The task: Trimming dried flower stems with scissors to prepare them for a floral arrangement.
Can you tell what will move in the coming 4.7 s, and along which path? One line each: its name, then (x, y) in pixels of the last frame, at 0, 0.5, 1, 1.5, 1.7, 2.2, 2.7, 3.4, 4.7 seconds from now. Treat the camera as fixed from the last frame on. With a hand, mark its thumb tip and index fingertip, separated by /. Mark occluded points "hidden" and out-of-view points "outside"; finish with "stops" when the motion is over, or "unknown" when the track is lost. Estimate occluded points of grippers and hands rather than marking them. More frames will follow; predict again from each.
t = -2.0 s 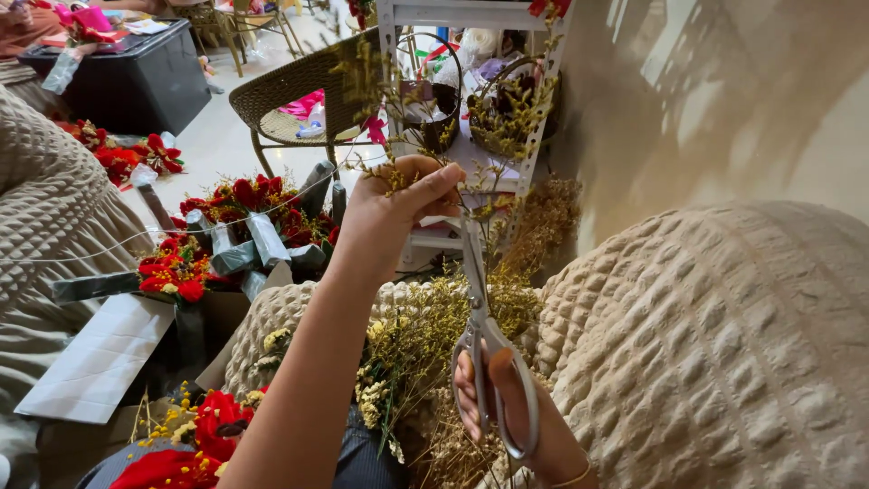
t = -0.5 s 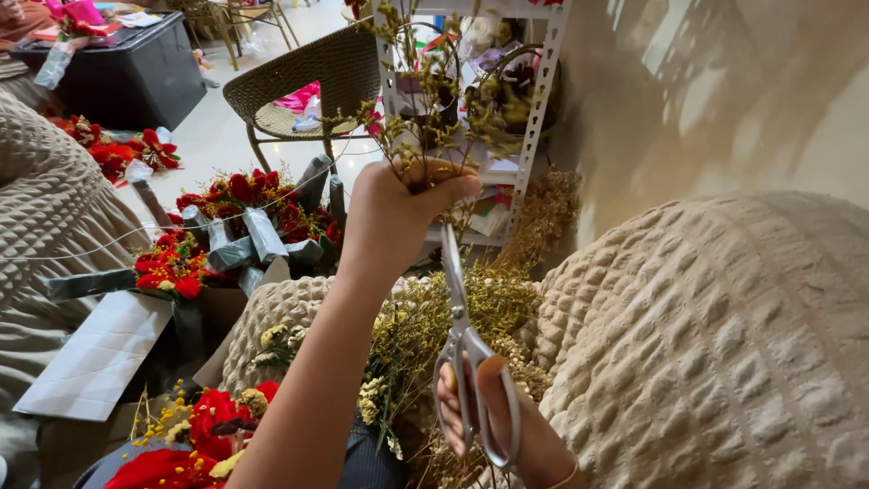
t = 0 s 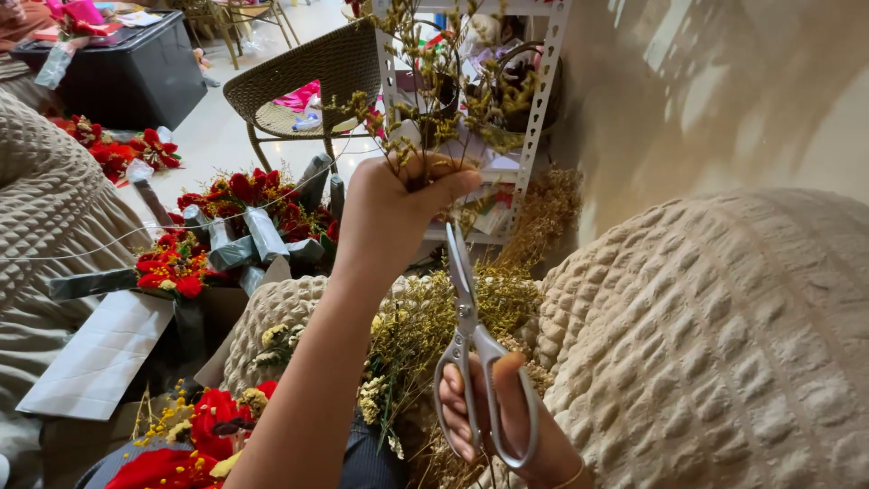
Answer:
silver scissors: (470, 330) (463, 332) (462, 332) (454, 350) (451, 350) (490, 362) (477, 356) (471, 348) (523, 337)
yellow-green dried flower sprigs: (424, 120) (408, 120) (407, 120) (420, 155) (426, 141) (386, 119) (387, 130) (393, 130) (390, 153)
left hand: (477, 180)/(470, 180) (455, 186)/(449, 181) (409, 172)/(413, 168) (476, 225)/(446, 213) (457, 196)/(441, 213) (428, 172)/(428, 174) (432, 179)/(439, 177) (440, 181)/(446, 176) (476, 215)/(496, 209)
right hand: (518, 361)/(456, 395) (496, 361)/(456, 399) (490, 368)/(453, 399) (457, 373)/(439, 398) (453, 373)/(438, 394) (507, 405)/(468, 418) (509, 393)/(467, 422) (525, 370)/(479, 423) (473, 393)/(489, 384)

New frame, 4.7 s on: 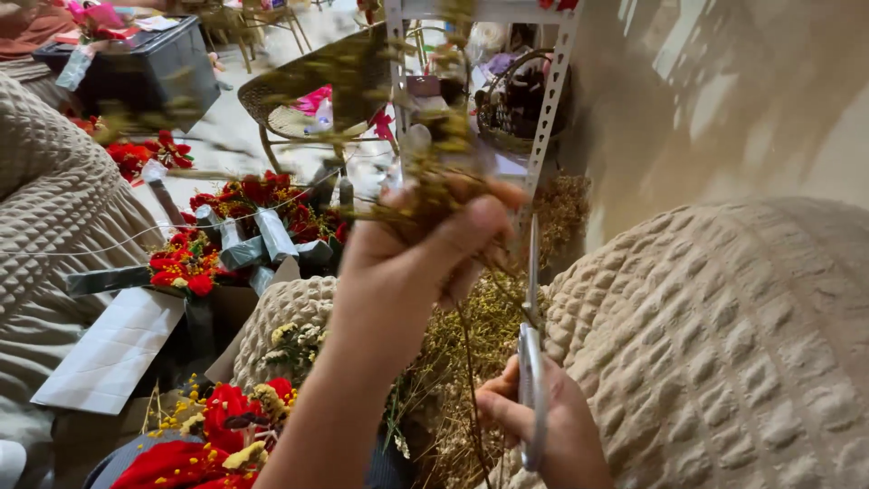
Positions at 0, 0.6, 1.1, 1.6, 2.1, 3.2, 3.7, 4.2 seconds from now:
silver scissors: (531, 340) (494, 359) (517, 344) (515, 341) (470, 391) (427, 431) (389, 412) outside
yellow-green dried flower sprigs: (407, 156) (26, 70) (343, 199) (448, 192) (403, 180) (374, 238) (362, 248) (344, 250)
bare brown stem: (470, 374) (469, 345) (483, 335) (481, 341) hidden hidden hidden hidden
left hand: (489, 217)/(508, 211) (126, 38)/(143, 48) (406, 276)/(417, 263) (474, 253)/(459, 259) (444, 238)/(436, 229) (420, 288)/(409, 270) (367, 288)/(359, 299) (372, 291)/(365, 288)
right hand: (480, 394)/(496, 385) (465, 447)/(482, 410) (472, 419)/(494, 387) (482, 403)/(492, 379) (479, 417)/(459, 460) (437, 459)/(425, 485) (381, 449)/(376, 488) outside

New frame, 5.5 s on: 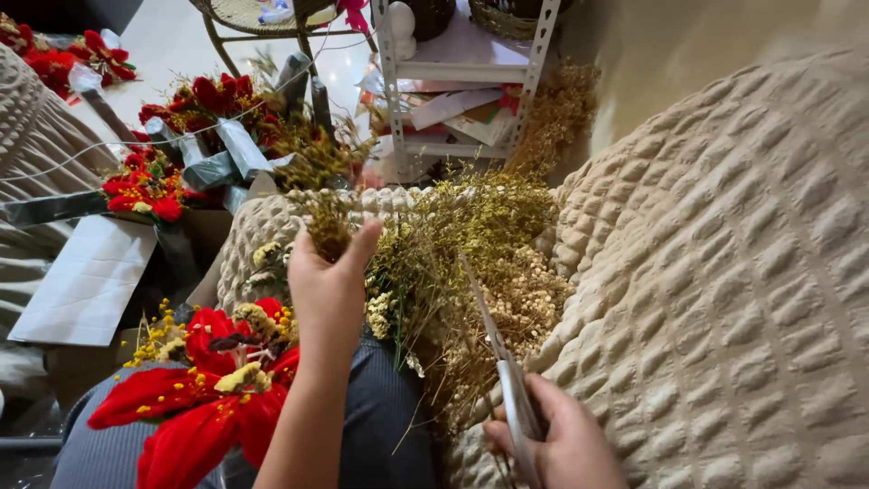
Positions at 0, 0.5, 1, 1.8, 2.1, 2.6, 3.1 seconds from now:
silver scissors: (506, 367) (524, 350) (511, 355) (649, 346) (651, 335) (608, 343) (605, 338)
yellow-green dried flower sprigs: (326, 177) (431, 230) (406, 216) (389, 187) (441, 215) hidden hidden
bare brown stem: hidden (484, 373) (472, 379) (555, 328) (590, 307) (526, 405) hidden
left hand: (378, 228)/(353, 254) (462, 277)/(437, 280) (433, 293)/(407, 280) (420, 209)/(419, 228) (470, 278)/(413, 238) (555, 358)/(543, 360) unknown
right hand: (485, 429)/(499, 390) (489, 414)/(508, 403) (477, 420)/(499, 414) (571, 389)/(591, 395) (574, 386)/(600, 394) (532, 401)/(561, 389) (546, 376)/(550, 372)

